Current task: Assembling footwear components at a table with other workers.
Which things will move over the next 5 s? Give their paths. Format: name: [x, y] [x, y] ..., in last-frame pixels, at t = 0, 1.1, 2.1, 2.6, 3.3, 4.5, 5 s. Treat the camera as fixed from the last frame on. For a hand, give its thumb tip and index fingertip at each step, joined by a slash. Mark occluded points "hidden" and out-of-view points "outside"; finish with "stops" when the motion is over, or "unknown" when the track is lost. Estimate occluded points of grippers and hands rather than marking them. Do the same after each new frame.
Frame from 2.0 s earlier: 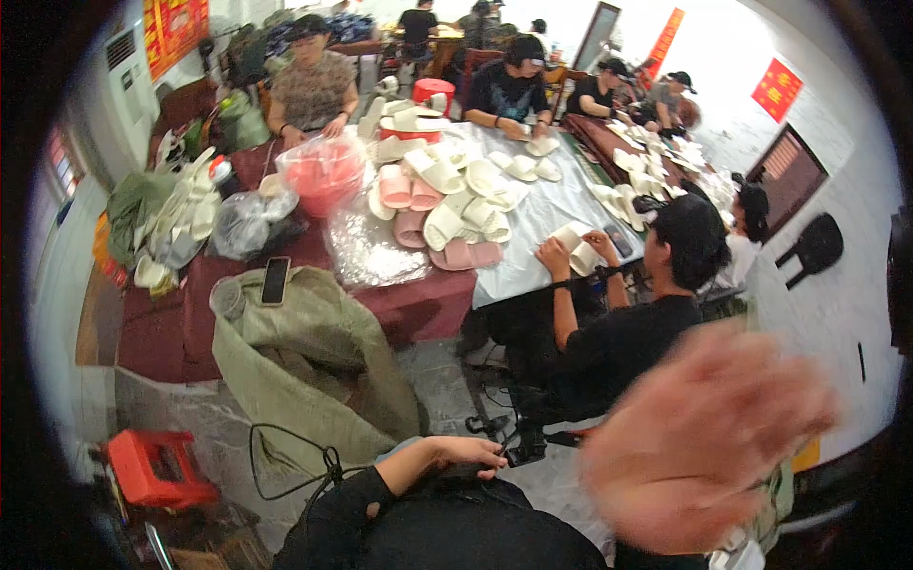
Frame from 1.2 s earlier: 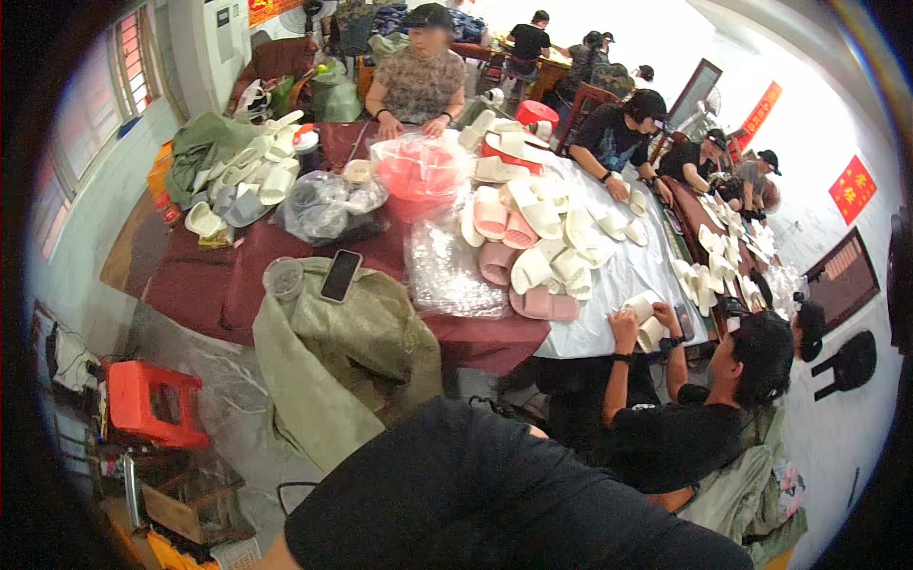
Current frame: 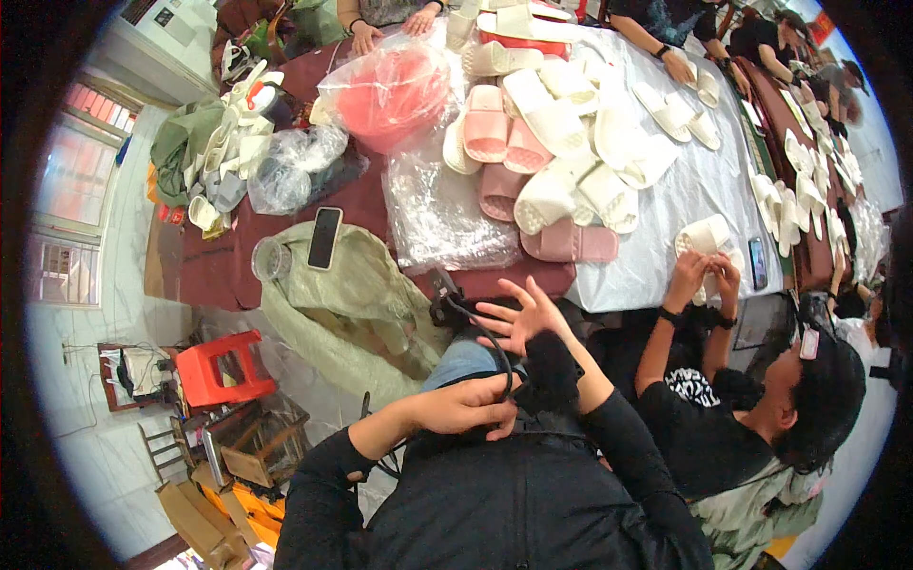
black wrist camera with strap and cable: hidden [505, 243] [600, 113] [642, 114] [594, 132] [653, 179] [661, 147]
left hand: [516, 410]/[537, 403] [505, 270]/[511, 279] [552, 318]/[561, 291] [616, 331]/[608, 335] [606, 182]/[589, 186] [647, 203]/[654, 191] [642, 197]/[654, 183]
right hand: [534, 275]/[497, 281] [519, 228]/[506, 236] [627, 101]/[611, 115] [664, 102]/[645, 116] [626, 129]/[600, 126] [669, 159]/[647, 129] [597, 90]/[666, 78]

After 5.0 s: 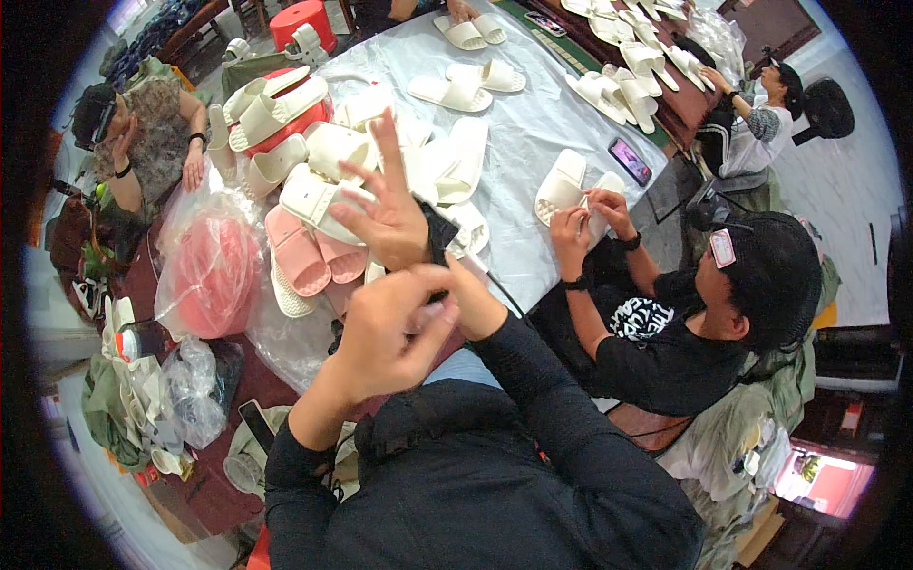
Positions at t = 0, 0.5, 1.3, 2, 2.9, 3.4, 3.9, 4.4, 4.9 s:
black wrist camera with strap and cable: [435, 232] [417, 330] [447, 369] [444, 419] [430, 416] [445, 425] [454, 387] [428, 362] [406, 340]
left hand: [447, 310]/[450, 286] [390, 315]/[421, 310] [431, 374]/[440, 338] [419, 426]/[430, 411] [425, 390]/[441, 373] [443, 424]/[450, 409] [406, 365]/[442, 372] [335, 349]/[329, 338] [358, 350]/[335, 329]
right hand: [336, 209]/[402, 114] [253, 354]/[234, 347] [335, 470]/[306, 464] [366, 522]/[352, 512] [356, 515]/[353, 508] [354, 511]/[354, 506] [311, 408]/[309, 409] [382, 296]/[386, 290] [296, 299]/[294, 300]

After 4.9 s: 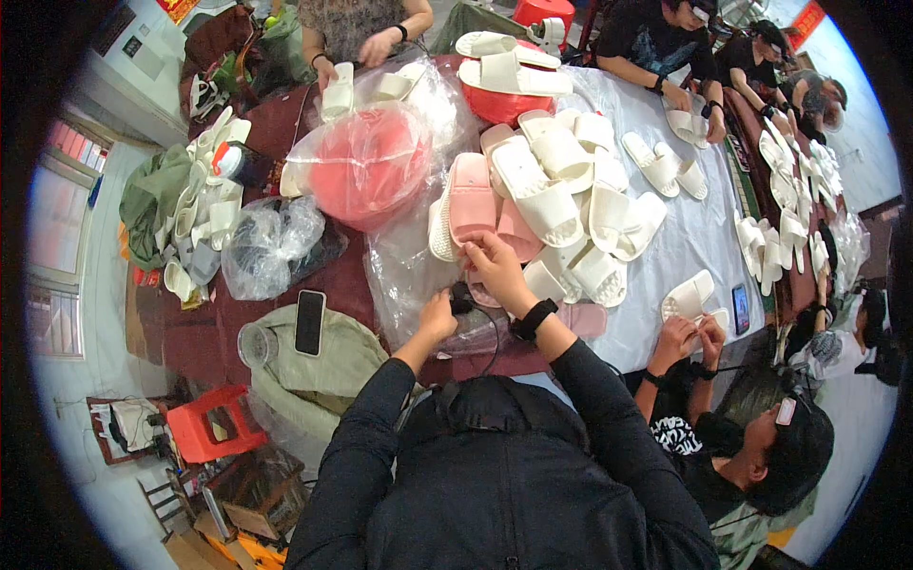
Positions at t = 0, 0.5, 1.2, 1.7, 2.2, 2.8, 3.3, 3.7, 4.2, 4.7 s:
black wrist camera with strap and cable: [566, 344] [554, 319] [577, 398] [570, 394] [592, 418] [592, 429] [590, 352] [585, 356] hidden hidden
left hand: [455, 317]/[446, 287] [555, 329]/[555, 295] [534, 394]/[566, 374] [545, 362]/[556, 357] [530, 356]/[533, 344] [577, 397]/[594, 380] [557, 310]/[587, 316] [590, 366]/[580, 334] [439, 319]/[430, 314] [381, 478]/[396, 494]
right hand: [469, 245]/[462, 243] [563, 188]/[547, 175] [430, 473]/[389, 457] [588, 259]/[553, 261] [720, 326]/[685, 340] [426, 545]/[424, 534] [630, 190]/[586, 191] [597, 208]/[576, 201] [543, 290]/[536, 290] [599, 421]/[602, 422]

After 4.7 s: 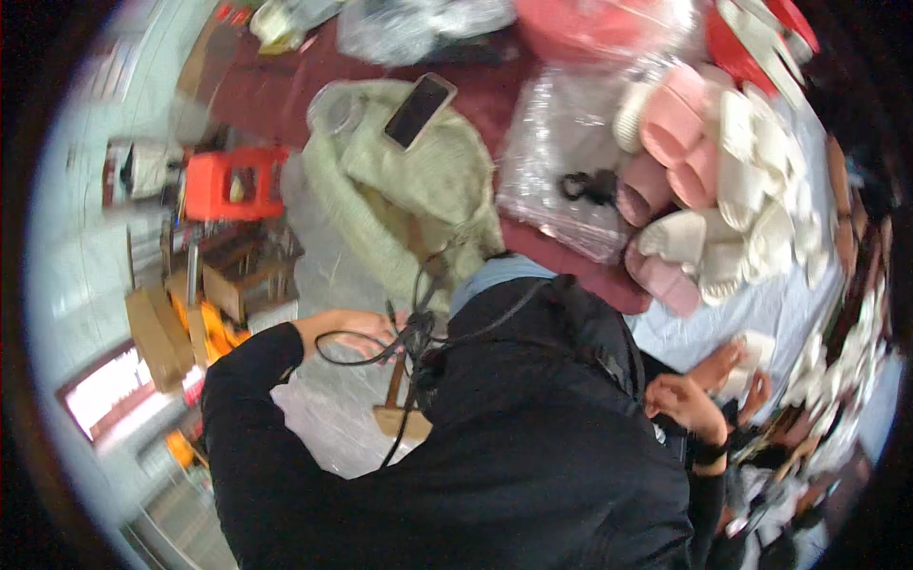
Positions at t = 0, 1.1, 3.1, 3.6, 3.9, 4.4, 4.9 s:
black wrist camera with strap and cable: [589, 187] [589, 187] [682, 197] [683, 195] [677, 188] [684, 187] [701, 184]
left hand: [396, 322]/[398, 343] [463, 384]/[474, 398] unknown
right hand: [650, 402]/[649, 402] [650, 433]/[649, 426] [674, 212]/[700, 191] [670, 212]/[697, 184] [667, 203]/[694, 177] [674, 203]/[700, 177] [720, 188]/[743, 161]

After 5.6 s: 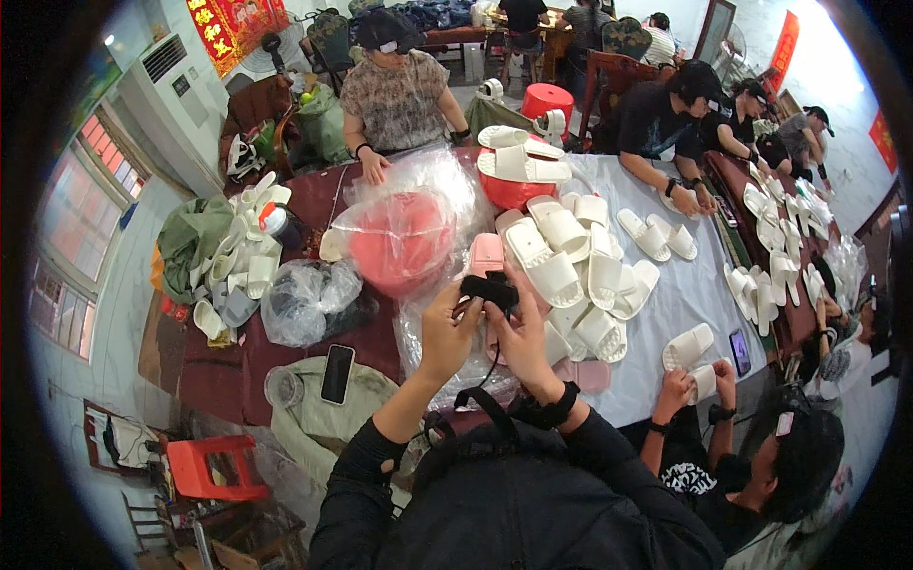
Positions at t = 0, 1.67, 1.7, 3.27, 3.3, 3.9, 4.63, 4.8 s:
black wrist camera with strap and cable: [488, 292] [421, 352] [418, 352] [386, 422] stops
left hand: [481, 299]/[478, 281] [424, 243]/[428, 232] [423, 242]/[429, 230] [265, 299]/[226, 309] [262, 300]/[223, 308] [262, 286]/[232, 293] [333, 224]/[377, 240] [310, 217]/[319, 239]
right hand: [487, 310]/[509, 269] [418, 378]/[421, 333] [417, 376]/[422, 329] [419, 406]/[425, 352] [419, 406]/[425, 353] [418, 419]/[430, 381] [425, 422]/[428, 406] [434, 422]/[438, 409]

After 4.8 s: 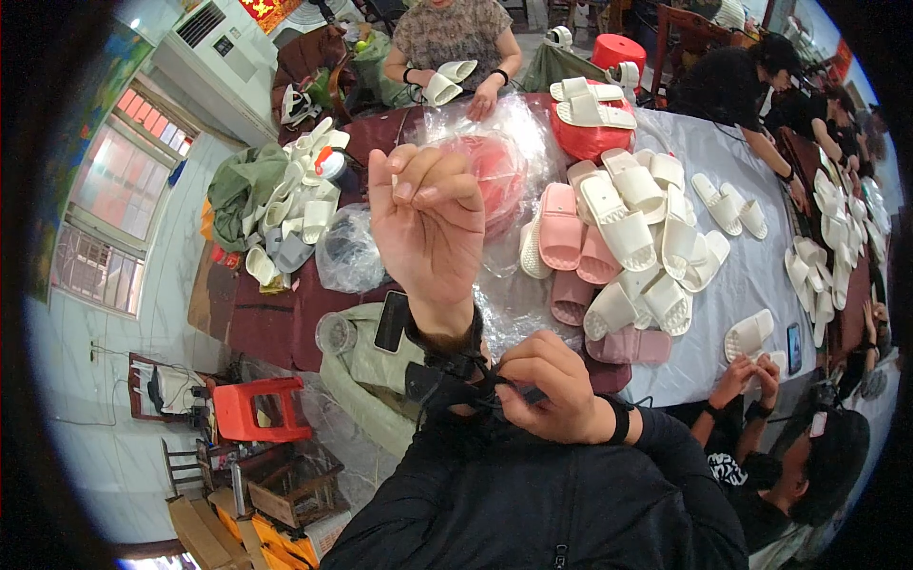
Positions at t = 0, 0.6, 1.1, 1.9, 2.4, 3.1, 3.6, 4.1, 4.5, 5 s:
black wrist camera with strap and cable: [447, 379] [442, 375] [457, 371] [478, 358] [502, 365] hidden hidden hidden hidden hidden
left hand: [374, 154]/[385, 178] [382, 173]/[376, 190] [404, 175]/[399, 188] [492, 181]/[492, 200] [547, 280]/[552, 286] [525, 305]/[521, 290] [550, 258]/[518, 232] [554, 267]/[529, 245] [583, 245]/[557, 236] [566, 322]/[561, 284]
right hand: [499, 388]/[507, 375] [525, 333]/[518, 322] [501, 312]/[490, 307] [532, 350]/[525, 332] [532, 366]/[525, 348] [602, 309]/[605, 291] [606, 263]/[626, 219] [638, 306]/[651, 303] [681, 259]/[678, 243] [676, 338]/[696, 343]

